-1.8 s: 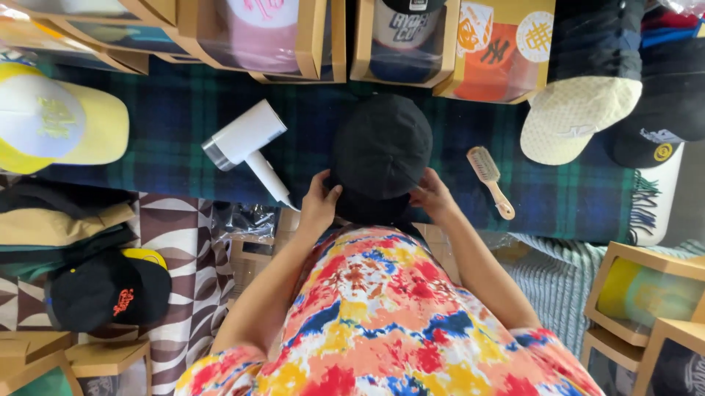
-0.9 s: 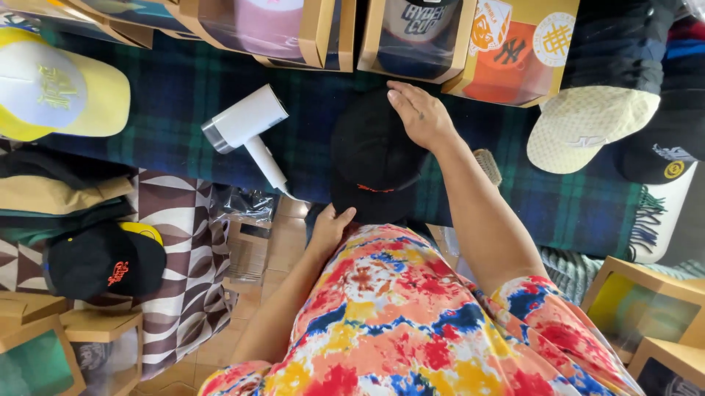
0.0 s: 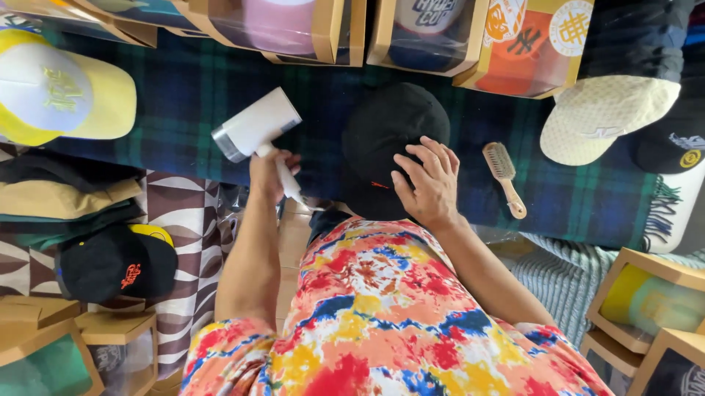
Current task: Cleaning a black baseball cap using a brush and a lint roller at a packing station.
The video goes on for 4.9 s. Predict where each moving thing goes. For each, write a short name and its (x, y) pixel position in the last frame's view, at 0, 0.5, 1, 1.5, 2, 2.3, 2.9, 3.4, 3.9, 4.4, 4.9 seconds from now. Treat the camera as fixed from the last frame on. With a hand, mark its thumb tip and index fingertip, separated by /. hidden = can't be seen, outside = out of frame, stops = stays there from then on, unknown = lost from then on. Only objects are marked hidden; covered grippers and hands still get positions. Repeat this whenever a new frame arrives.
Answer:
white handheld garment steamer: (258, 125) (315, 124) (378, 87) (468, 85) (418, 79) (462, 82) (433, 74) (475, 80) (374, 76) (443, 60) (431, 33)
left hand: (286, 154)/(276, 149) (335, 166)/(330, 140) (355, 125)/(333, 104) (418, 86)/(419, 80) (368, 99)/(369, 74) (406, 88)/(409, 78) (381, 105)/(376, 80) (416, 91)/(413, 85) (341, 122)/(326, 96) (390, 95)/(384, 81) (382, 55)/(382, 49)
right hand: (392, 174)/(396, 159) (440, 149)/(449, 128) (377, 176)/(380, 171) (374, 165)/(380, 167) (377, 167)/(379, 168) (378, 167)/(378, 167) (378, 170)/(379, 169) (380, 169)/(379, 166) (380, 170)/(379, 167) (387, 171)/(385, 157) (384, 172)/(383, 158)

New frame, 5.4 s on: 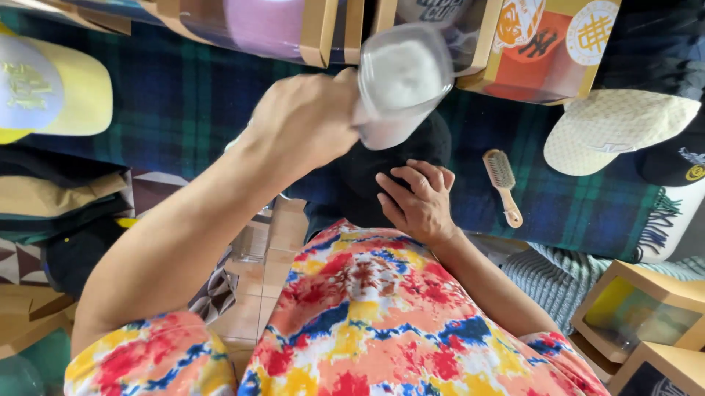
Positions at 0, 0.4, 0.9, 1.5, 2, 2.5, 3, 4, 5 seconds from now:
white handheld garment steamer: (401, 86) (338, 84) (299, 126) (298, 135) (369, 103) (403, 113) (311, 162) (363, 81) (427, 67)
left hand: (350, 119)/(349, 96) (326, 133)/(299, 119) (304, 161)/(298, 162) (302, 166)/(296, 166) (340, 141)/(320, 139) (354, 141)/(346, 137) (303, 181)/(284, 181) (336, 120)/(318, 112) (374, 100)/(373, 80)
right hand: (380, 195)/(378, 179) (392, 165)/(401, 140) (393, 148)/(411, 106) (396, 149)/(412, 106) (379, 174)/(416, 109) (384, 177)/(423, 109) (377, 178)/(424, 101) (378, 170)/(424, 116) (381, 176)/(407, 148)

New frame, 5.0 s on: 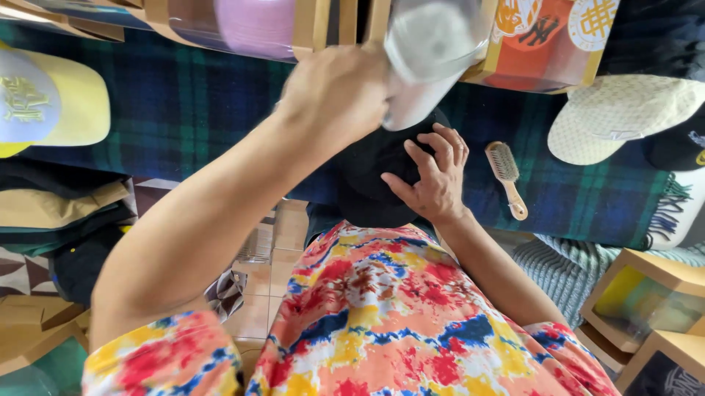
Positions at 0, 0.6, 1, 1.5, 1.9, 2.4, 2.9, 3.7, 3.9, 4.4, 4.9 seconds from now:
white handheld garment steamer: (427, 61) (476, 97) (359, 115) (368, 107) (298, 132) (302, 111) (353, 61) (289, 181) (317, 194) (561, 172) (454, 106)
left hand: (375, 97)/(373, 76) (404, 105)/(406, 106) (332, 156)/(309, 140) (334, 147)/(322, 142) (303, 165)/(295, 167) (302, 147)/(296, 150) (338, 100)/(321, 88) (297, 209)/(285, 198) (334, 253)/(336, 236) (404, 198)/(394, 169) (407, 187)/(397, 164)
right hand: (385, 173)/(410, 145) (391, 179)/(410, 156) (391, 178)/(412, 154) (392, 177)/(414, 154) (386, 177)/(412, 151) (387, 179)/(408, 141) (388, 177)/(408, 143) (391, 194)/(426, 161) (361, 280)/(367, 237) (537, 217)/(533, 215) (463, 159)/(482, 129)

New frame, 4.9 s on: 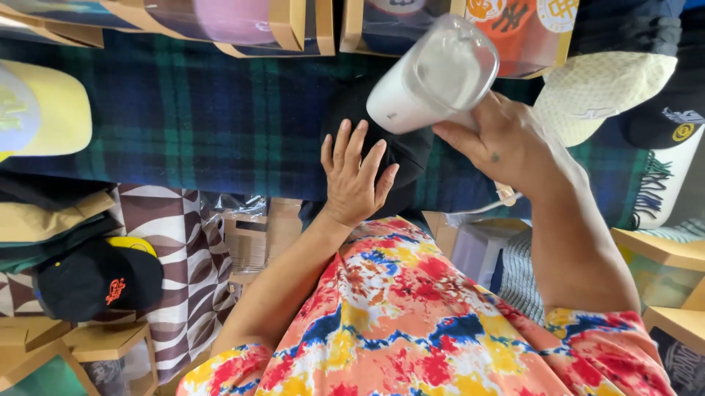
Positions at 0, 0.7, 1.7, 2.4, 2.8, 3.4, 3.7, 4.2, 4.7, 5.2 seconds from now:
white handheld garment steamer: (434, 79) (452, 99) (448, 73) (474, 120) (471, 126) (473, 111) (489, 92) (446, 28) (471, 128) (466, 85)
left hand: (394, 167)/(383, 143) (396, 165)/(385, 140) (396, 131)/(386, 134) (396, 130)/(386, 136) (396, 129)/(386, 135) (396, 129)/(386, 135) (396, 130)/(386, 136) (393, 132)/(384, 139) (395, 130)/(387, 134) (379, 116)/(380, 93)
right hand: (446, 131)/(463, 101) (459, 148)/(487, 131) (458, 123)/(481, 109) (485, 140)/(473, 146) (481, 146)/(467, 152) (488, 127)/(473, 136) (501, 110)/(495, 127) (471, 29)/(491, 59) (481, 144)/(470, 155) (462, 135)/(490, 124)

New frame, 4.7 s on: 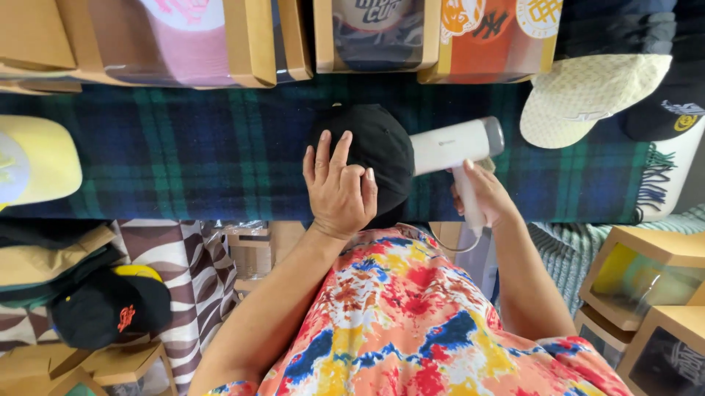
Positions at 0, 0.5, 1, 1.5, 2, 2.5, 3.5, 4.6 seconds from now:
white handheld garment steamer: (455, 145) (436, 123) (407, 107) (409, 109) (447, 156) (434, 152) (478, 172) (466, 209)
left hand: (369, 171)/(362, 174) (354, 154)/(353, 131) (352, 106)/(363, 99) (308, 185)/(308, 171) (328, 216)/(326, 222) (327, 214)/(325, 220) (318, 206)/(306, 192) (384, 136)/(370, 99)
right hand: (466, 161)/(456, 172) (435, 175)/(465, 159) (415, 167)/(438, 135) (417, 164)/(439, 132) (452, 203)/(476, 179) (439, 202)/(466, 181) (482, 196)/(473, 185) (465, 235)/(453, 229)

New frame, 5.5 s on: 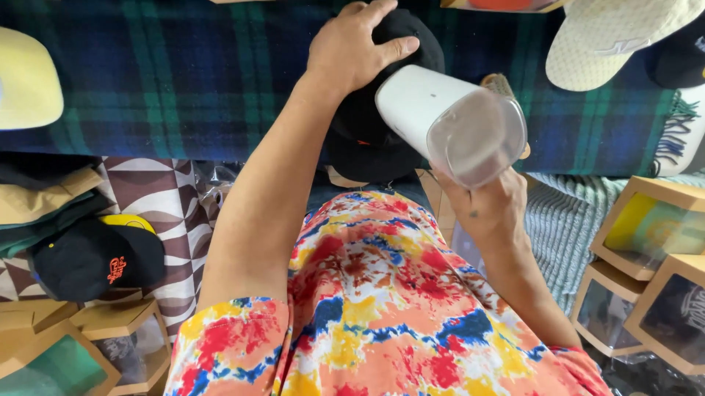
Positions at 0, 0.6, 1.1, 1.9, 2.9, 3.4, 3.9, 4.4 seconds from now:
white handheld garment steamer: (449, 123) (449, 178) (469, 152) (483, 63) (541, 120) (318, 153) (399, 128) (414, 131)
left hand: (413, 43)/(391, 1) (415, 46)/(394, 8) (412, 41)/(392, 3) (402, 28)/outside (421, 137)/(409, 120) (315, 212)/(305, 169) (373, 166)/(344, 151) (381, 163)/(353, 151)
right hand: (442, 178)/(470, 156) (437, 186)/(467, 170) (444, 166)/(488, 137) (467, 124)/(489, 113) (491, 166)/(485, 154) (401, 63)/(387, 38) (374, 47)/(359, 16) (383, 35)/(369, 13)

